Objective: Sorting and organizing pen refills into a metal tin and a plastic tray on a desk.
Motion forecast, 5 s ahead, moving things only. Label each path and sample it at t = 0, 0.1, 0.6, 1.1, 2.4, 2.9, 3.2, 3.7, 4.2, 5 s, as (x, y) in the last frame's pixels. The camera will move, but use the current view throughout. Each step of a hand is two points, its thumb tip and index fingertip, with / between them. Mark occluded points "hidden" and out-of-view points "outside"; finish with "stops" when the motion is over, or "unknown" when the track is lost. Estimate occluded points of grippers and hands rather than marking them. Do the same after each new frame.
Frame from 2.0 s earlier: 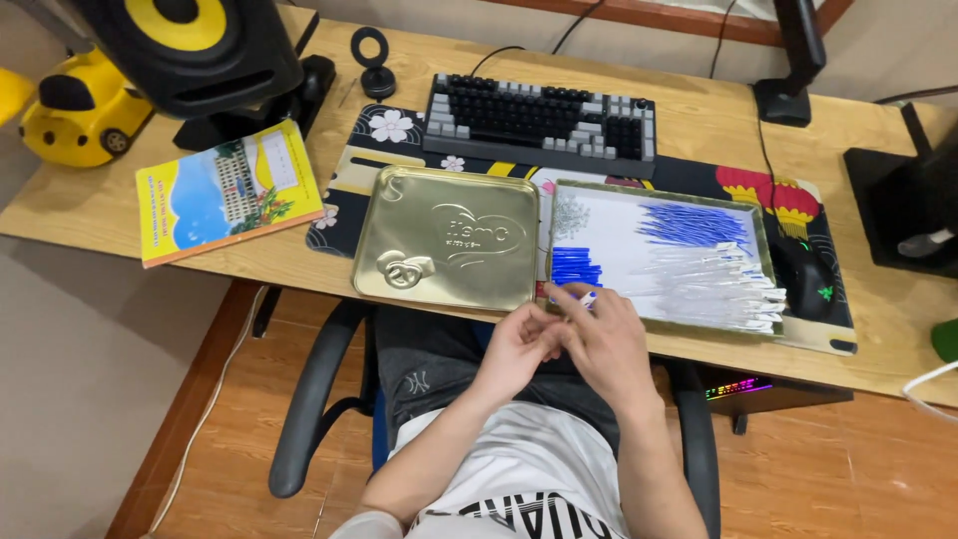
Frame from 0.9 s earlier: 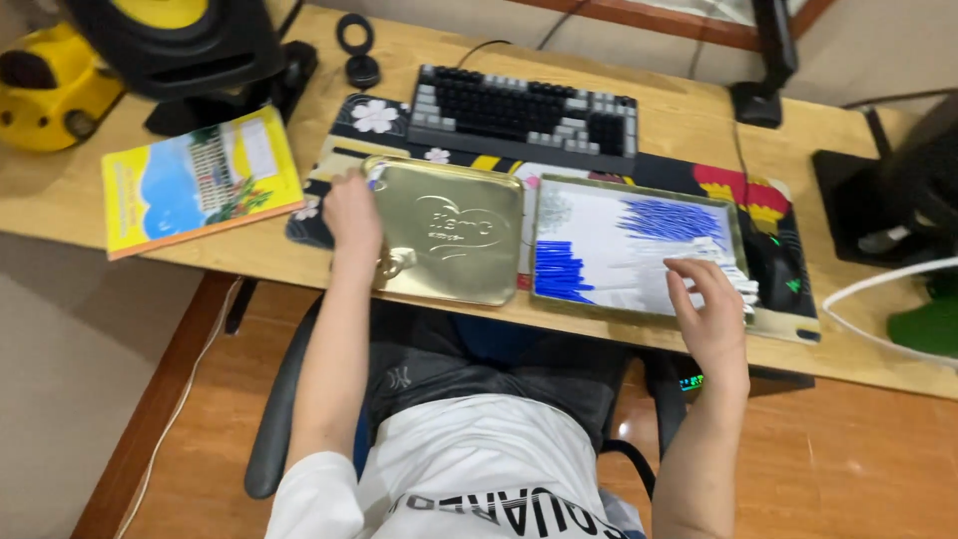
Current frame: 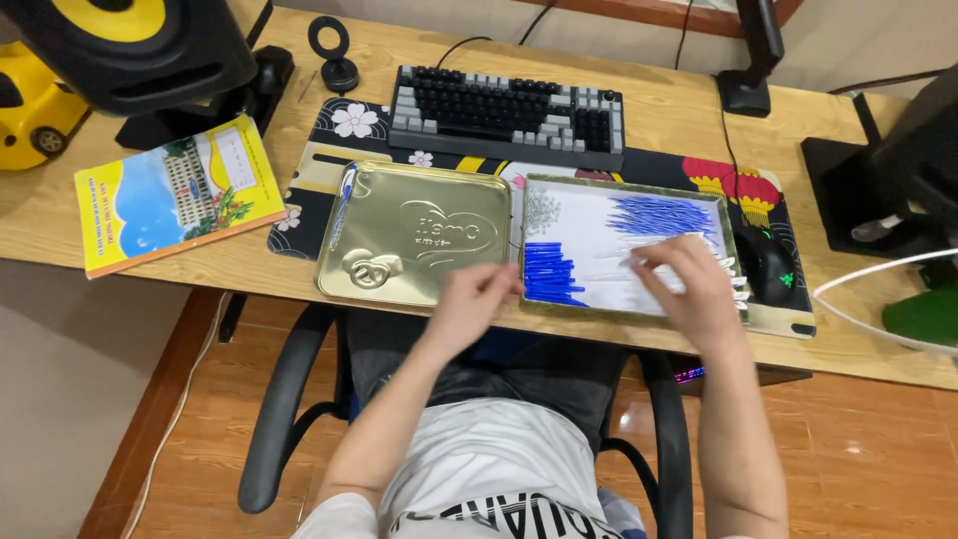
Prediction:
white and clear pen barrel: (635, 262) (563, 301) (501, 291) stops
thin blue ink refill: hidden hidden hidden hidden hidden hidden hidden (684, 193) (645, 211) (570, 249)
left hand: (517, 271)/(523, 290) (545, 281)/(565, 302) (510, 298)/(516, 293) (507, 298)/(513, 295) (513, 304)/(516, 282) (514, 300)/(508, 289) (509, 300)/(506, 291) (502, 300)/(503, 290) stops
right hand: (631, 268)/(629, 250) (564, 313)/(555, 306) (553, 258)/(547, 248) (572, 230)/(565, 225) (531, 285)/(529, 276) (638, 228)/(634, 227) (631, 226)/(636, 226) (669, 184)/(671, 175) (613, 227)/(606, 232) (535, 276)/(532, 272)

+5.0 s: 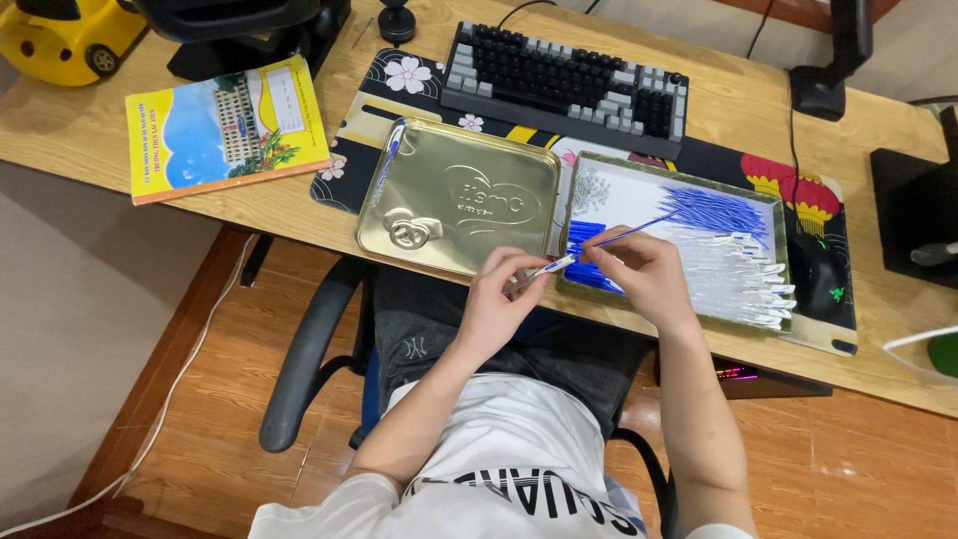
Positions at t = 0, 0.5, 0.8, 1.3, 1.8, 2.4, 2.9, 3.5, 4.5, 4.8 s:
white and clear pen barrel: (543, 271) (541, 271) (537, 269) (539, 271) (539, 272) (536, 267) (537, 266) (550, 273) (585, 277) (578, 270)
blue plastic pen clicker: hidden hidden hidden (581, 223) (601, 243) (585, 245) (584, 246) hidden hidden hidden
left hand: (542, 278)/(545, 265) (547, 276)/(546, 265) (542, 274)/(541, 262) (546, 276)/(545, 264) (546, 279)/(544, 262) (532, 273)/(536, 257) (533, 274)/(536, 260) (541, 280)/(549, 267) (579, 283)/(587, 262) (567, 277)/(575, 261)
right hand: (588, 255)/(585, 251) (610, 225)/(608, 221) (594, 227)/(593, 221) (592, 233)/(585, 222) (590, 253)/(597, 236) (573, 252)/(585, 237) (569, 257)/(570, 246) (623, 236)/(627, 194) (605, 282)/(607, 220) (648, 267)/(640, 215)

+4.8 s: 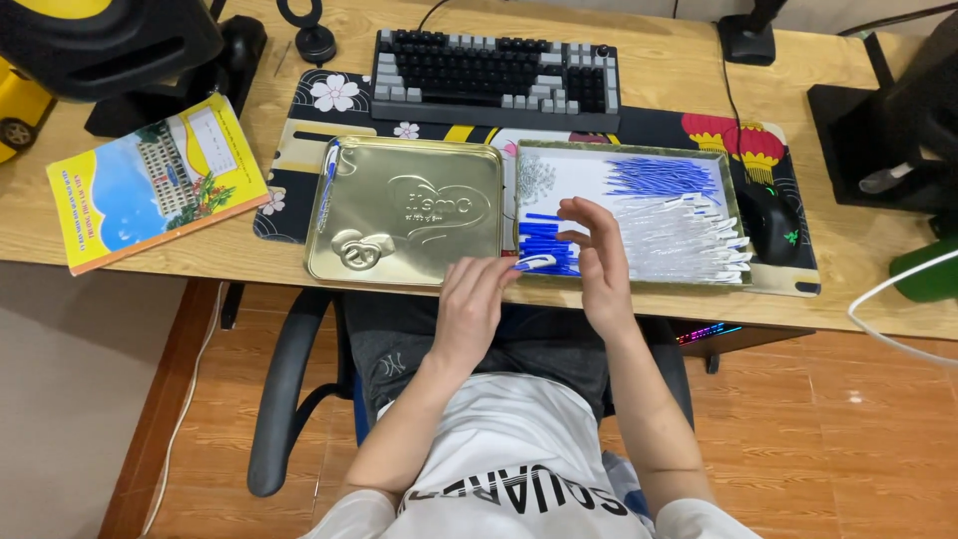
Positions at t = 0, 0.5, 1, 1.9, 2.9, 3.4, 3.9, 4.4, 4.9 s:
white and clear pen barrel: (524, 265) (489, 264) (460, 273) (441, 283) (461, 296) (456, 296) (466, 303) stops
left hand: (515, 273)/(519, 256) (475, 273)/(484, 258) (468, 271)/(434, 224) (441, 274)/(398, 227) (474, 280)/(445, 235) (469, 276)/(439, 232) (480, 283)/(452, 246) (472, 283)/(414, 227) (476, 283)/(449, 246)
right hand: (587, 251)/(574, 199) (740, 163)/(732, 153) (754, 211)/(774, 179) (759, 223)/(793, 202) (766, 209)/(800, 194) (767, 226)/(787, 201) stops

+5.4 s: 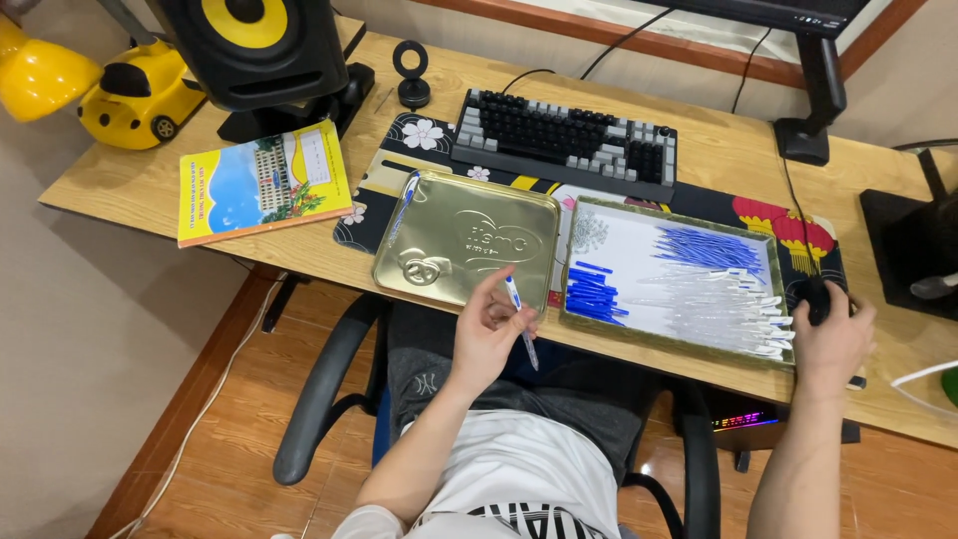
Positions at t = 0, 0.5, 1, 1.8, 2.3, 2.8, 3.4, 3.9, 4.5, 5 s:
white and clear pen barrel: (522, 322) (506, 313) (501, 306) (461, 214) (411, 199) (404, 221) stops
black computer mouse with green logo: (814, 302) (817, 310) (815, 302) (818, 304) (805, 302) (806, 299) (805, 300) (810, 312) (812, 323) (812, 323)
left hand: (533, 312)/(514, 269) (515, 298)/(486, 253) (507, 291)/(486, 254) (473, 221)/(460, 209) (413, 206)/(412, 184) (478, 222)/(469, 220) (502, 279)/(498, 280) (501, 281)/(498, 285) (519, 284)/(520, 285) (531, 289)/(530, 288)
right hand: (807, 304)/(829, 283) (807, 311)/(831, 293) (808, 303)/(830, 283) (823, 299)/(855, 294) (799, 304)/(821, 279) (802, 299)/(820, 280) (796, 303)/(819, 279) (795, 311)/(834, 293) (926, 331)/(904, 343) (751, 293)/(749, 287)

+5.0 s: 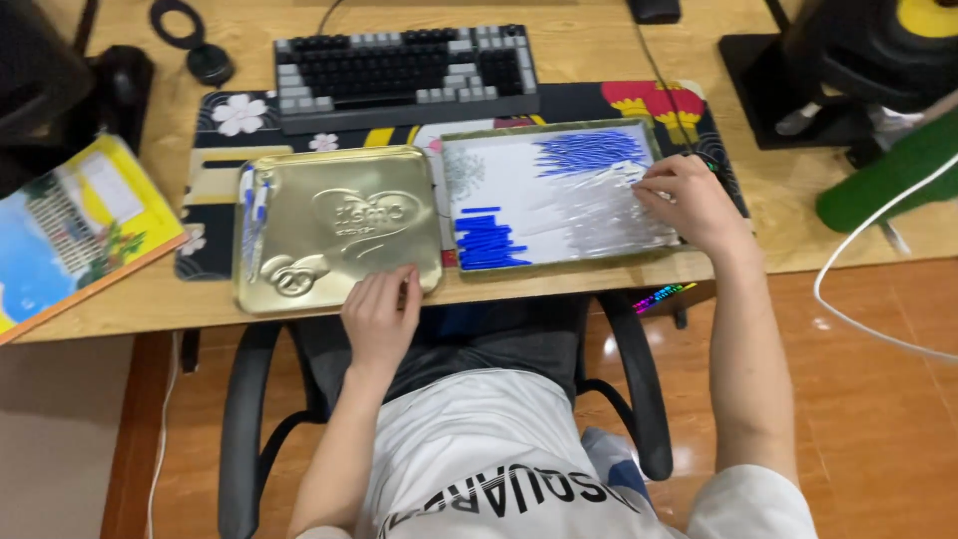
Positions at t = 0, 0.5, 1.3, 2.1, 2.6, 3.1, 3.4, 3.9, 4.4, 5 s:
white and clear pen barrel: hidden (590, 185) (556, 199) (409, 263) (415, 267) (417, 294) (426, 300) stops
left hand: (414, 272)/(414, 271) (400, 279)/(402, 279) (467, 284)/(464, 257) (402, 289)/(407, 262) (407, 291)/(412, 266) (430, 297)/(418, 292) (441, 302)/(424, 302) (442, 300)/(425, 301) (439, 300)/(429, 299) (432, 304)/(424, 301)
right hand: (640, 194)/(638, 188) (578, 195)/(572, 192) (539, 208)/(531, 204) (470, 178)/(464, 171) (477, 176)/(469, 170) (446, 294)/(441, 283) (454, 292)/(452, 282) (458, 286)/(446, 281) (703, 197)/(720, 177) (698, 203)/(714, 171)

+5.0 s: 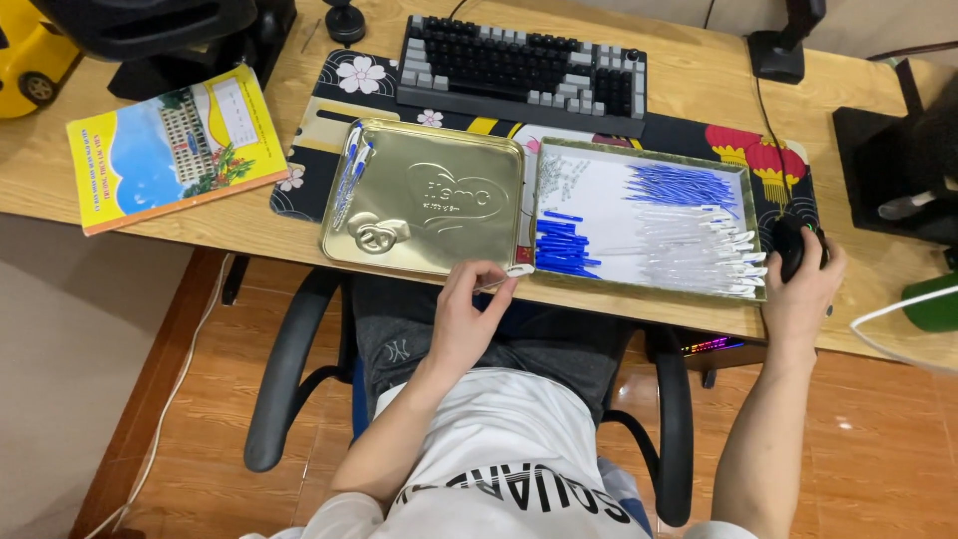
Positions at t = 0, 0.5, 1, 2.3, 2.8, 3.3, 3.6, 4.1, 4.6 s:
white and clear pen barrel: (504, 275) (506, 269) (501, 263) (504, 292) (514, 299) (496, 287) (491, 287) (492, 288) (485, 278)
left hand: (511, 283)/(502, 279) (512, 278)/(501, 261) (505, 272)/(498, 254) (535, 299)/(517, 285) (545, 310)/(527, 295) (525, 290)/(511, 283) (518, 289)/(505, 281) (520, 288)/(509, 283) (510, 278)/(499, 270)
right hand: (780, 256)/(806, 229) (700, 206)/(698, 197) (671, 191)/(664, 188) (558, 296)/(545, 293) (529, 298)/(520, 285) (798, 230)/(824, 217) (768, 254)/(789, 227) (769, 247)/(789, 220) (808, 236)/(839, 221)

